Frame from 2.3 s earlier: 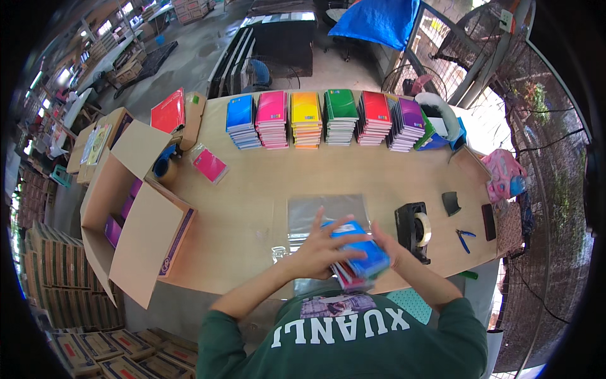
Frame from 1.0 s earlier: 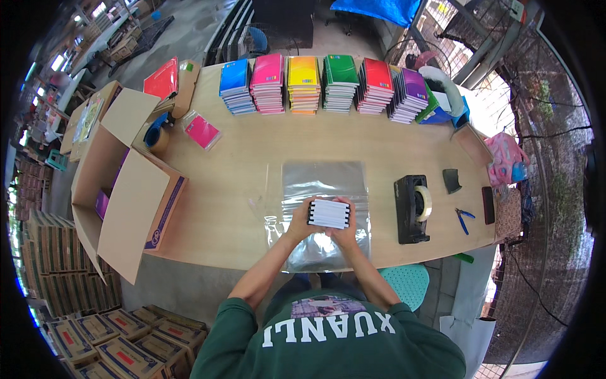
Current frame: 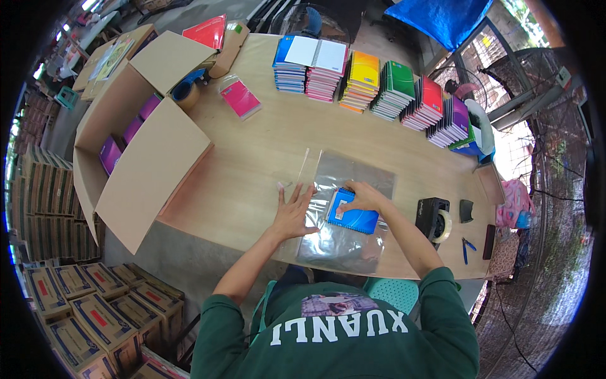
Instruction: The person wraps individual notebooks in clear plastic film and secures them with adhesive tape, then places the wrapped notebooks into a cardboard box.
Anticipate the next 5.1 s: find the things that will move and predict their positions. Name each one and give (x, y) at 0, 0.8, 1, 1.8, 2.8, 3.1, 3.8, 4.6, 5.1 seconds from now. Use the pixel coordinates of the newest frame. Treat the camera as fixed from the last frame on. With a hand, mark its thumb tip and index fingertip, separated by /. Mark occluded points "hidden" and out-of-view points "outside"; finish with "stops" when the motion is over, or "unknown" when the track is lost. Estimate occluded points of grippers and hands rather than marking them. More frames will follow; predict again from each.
clear plastic wrapping sheet: (341, 216) (360, 241) (364, 249) (364, 253) (420, 279) (447, 290) (458, 249) (426, 225) (429, 231)
left hand: (317, 230)/(311, 184) (330, 237)/(323, 213) (327, 237)/(320, 207) (327, 238)/(325, 212) (335, 245)/(333, 239) (334, 238)/(336, 234) (362, 245)/(369, 220) (355, 255)/(366, 229) (356, 249)/(365, 224)
right hand: (340, 212)/(346, 191) (376, 219)/(372, 220) (371, 218)/(375, 208) (371, 212)/(365, 219) (353, 252)/(358, 248) (369, 247)/(373, 242) (390, 198)/(393, 198) (362, 175)/(364, 175) (365, 177)/(365, 174)

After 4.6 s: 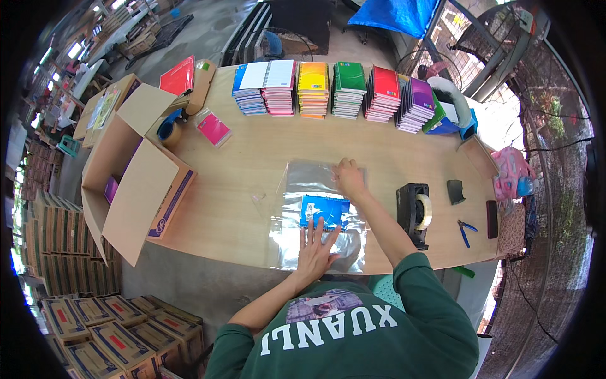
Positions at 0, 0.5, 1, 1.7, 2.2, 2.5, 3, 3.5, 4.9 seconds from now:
clear plastic wrapping sheet: (324, 201) (324, 202) (324, 210) (327, 210) stops
left hand: (336, 255)/(339, 228) (335, 249)/(337, 223) (338, 245)/(339, 221) (336, 237)/(331, 215) (318, 230)/(322, 213) stops
right hand: (332, 177)/(334, 177) (333, 178)/(333, 176) (331, 208)/(327, 207) (326, 218)/(324, 214) (329, 235)/(325, 214) (363, 222)/(357, 216) (421, 238)/(422, 241) (414, 251)/(410, 252) (329, 214)/(343, 218)

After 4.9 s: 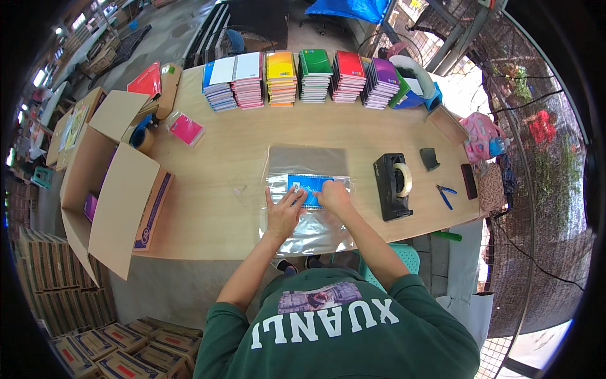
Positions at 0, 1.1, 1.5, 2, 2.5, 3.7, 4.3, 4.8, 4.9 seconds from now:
left hand: (304, 211)/(306, 194) (322, 221)/(290, 194) (318, 222)/(307, 201) (298, 228)/(320, 203) (315, 221)/(319, 205) (295, 230)/(322, 203) (321, 216)/(313, 191) (321, 201)/(312, 193) (319, 197)/(307, 184)
right hand: (311, 195)/(325, 197) (311, 213)/(322, 177) (343, 208)/(334, 196) (322, 192)/(316, 186) (337, 193)/(336, 155) (325, 194)/(320, 187) (318, 195)/(318, 153) (318, 189)/(316, 178) (321, 195)/(319, 191)

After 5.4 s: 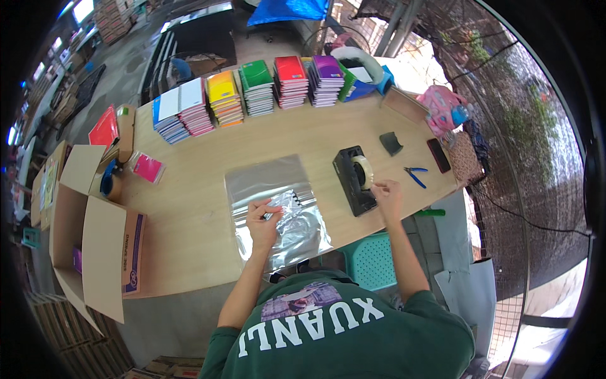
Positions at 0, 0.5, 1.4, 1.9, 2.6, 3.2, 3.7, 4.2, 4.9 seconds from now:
bundle of spiral notebooks: (282, 207) (286, 206) (285, 210) (287, 205) (294, 214) (280, 209) (276, 210) (275, 204) (280, 206)
clear plastic wrapping sheet: (282, 207) (286, 206) (285, 210) (289, 205) (294, 214) (280, 209) (276, 210) (275, 204) (280, 206)
left hand: (283, 213)/(279, 209) (283, 213)/(280, 212) (286, 215)/(272, 192) (284, 230)/(261, 197) (288, 196)/(281, 167) (288, 222)/(257, 208) (274, 237)/(280, 213) (274, 246)/(294, 221) (287, 211)/(278, 209)
right hand: (372, 187)/(377, 184) (379, 198)/(380, 202) (294, 216)/(297, 226) (295, 220)/(296, 202) (333, 186)/(330, 168) (295, 232)/(302, 180) (296, 206)/(296, 199) (282, 208)/(267, 196) (284, 194)/(283, 159)

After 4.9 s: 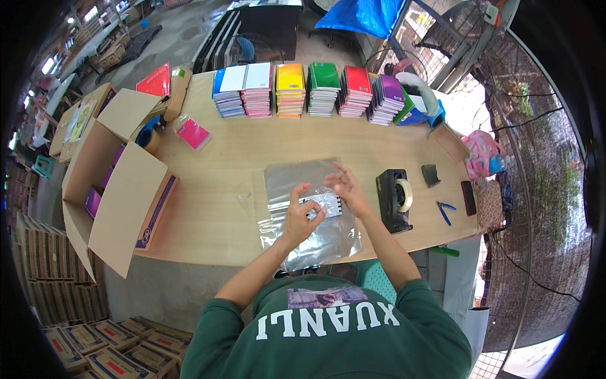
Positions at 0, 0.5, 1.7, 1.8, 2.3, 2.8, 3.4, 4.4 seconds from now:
bundle of spiral notebooks: (322, 206) (322, 211) (326, 210) (325, 212) (332, 212) (304, 179) (106, 178) (123, 154)
clear plastic wrapping sheet: (322, 206) (322, 211) (326, 210) (326, 212) (332, 212) (296, 176) (103, 179) hidden
left hand: (325, 212)/(317, 209) (322, 214)/(320, 204) (323, 214)/(320, 214) (324, 214)/(322, 214) (329, 223)/(330, 190) (258, 256)/(229, 239) (99, 287)/(83, 298) (294, 268)/(297, 239)
right hand: (326, 196)/(332, 163) (330, 219)/(327, 214) (350, 219)/(344, 225) (334, 215)/(333, 224) (330, 222)/(331, 229) (332, 173)/(302, 167) (126, 188)/(104, 168) (332, 252)/(328, 223)

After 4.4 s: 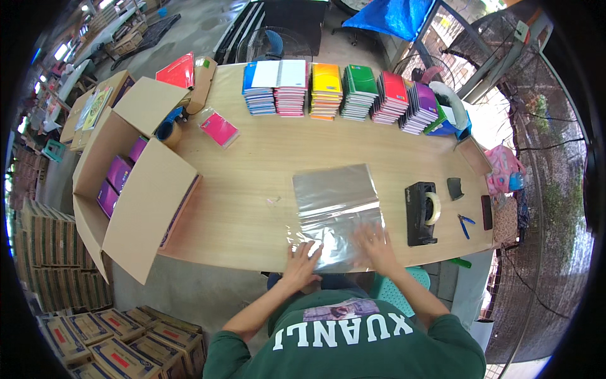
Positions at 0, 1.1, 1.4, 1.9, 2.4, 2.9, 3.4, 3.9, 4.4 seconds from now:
pile of clear plastic sheets: (339, 218) (346, 199) (342, 194) stops
blue spiral notebook: (249, 76) (249, 76) (249, 76) (255, 79) (253, 81) (252, 103) (297, 112) (321, 126) (328, 133)
pink spiral notebook: (293, 73) (291, 73) (288, 75) (288, 75) (288, 75) (285, 76) (284, 105) (313, 119) (321, 127)
green spiral notebook: (361, 80) (361, 80) (361, 80) (361, 80) (361, 80) (361, 80) (361, 80) (361, 80) (346, 60)
left hand: (318, 274)/(323, 245) (308, 100)/(300, 77) (316, 101)/(310, 77) (246, 88)/(266, 76) (246, 88)/(264, 72) (240, 99)/(238, 96) (274, 101)/(280, 97) (308, 116)/(303, 108) (315, 123)/(316, 117)
right hand: (358, 260)/(357, 230) (374, 228)/(362, 201) (379, 121)/(377, 106) (332, 123)/(327, 108) (296, 76)/(305, 74) (293, 76)/(306, 71) (330, 71)/(345, 68) (346, 91)/(353, 73) (363, 77)/(355, 49)

